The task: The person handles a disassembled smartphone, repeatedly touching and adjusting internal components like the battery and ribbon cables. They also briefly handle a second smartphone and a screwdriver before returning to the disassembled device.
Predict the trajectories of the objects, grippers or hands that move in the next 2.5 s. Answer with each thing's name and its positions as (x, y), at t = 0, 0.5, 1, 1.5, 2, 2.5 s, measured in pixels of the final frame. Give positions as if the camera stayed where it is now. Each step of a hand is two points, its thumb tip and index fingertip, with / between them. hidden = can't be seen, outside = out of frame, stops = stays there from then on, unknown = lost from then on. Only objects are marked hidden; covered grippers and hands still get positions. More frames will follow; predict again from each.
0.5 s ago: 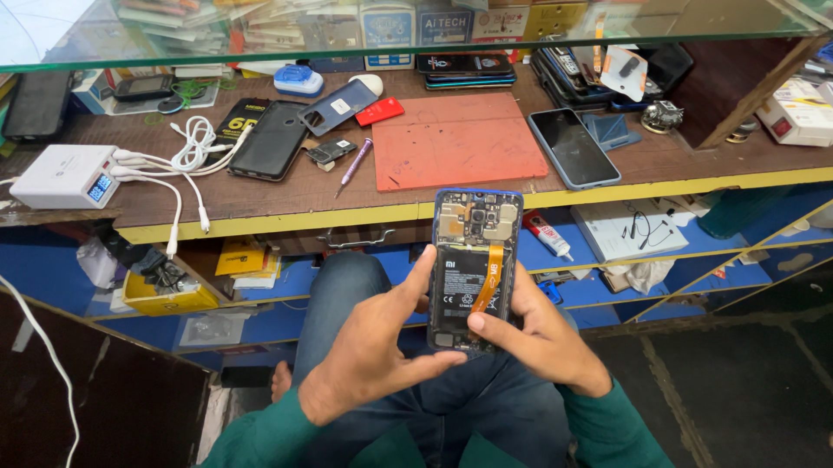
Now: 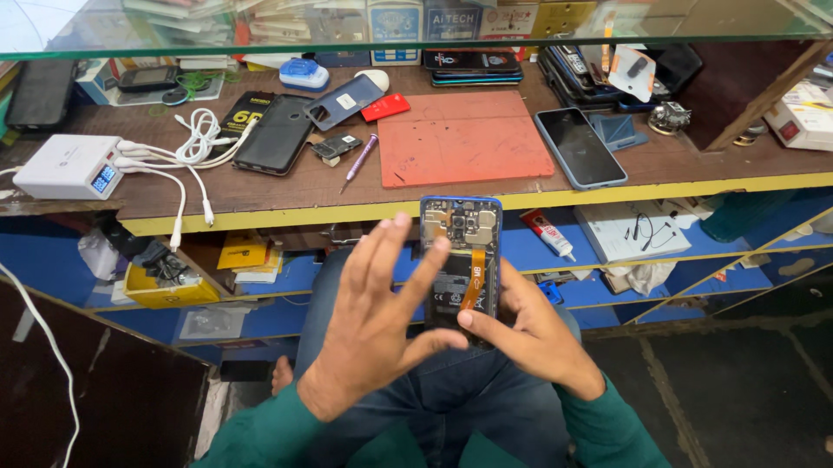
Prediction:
disassembled blue smartphone: (461, 270) (471, 265) (474, 271) (478, 274) (483, 266) (484, 269)
left hand: (468, 341)/(444, 245) (464, 331)/(414, 225) (467, 341)/(430, 234) (471, 352)/(438, 241) (476, 365)/(420, 233) (475, 362)/(452, 257)
right hand: (466, 315)/(463, 249) (472, 311)/(470, 248) (475, 317)/(470, 258) stops

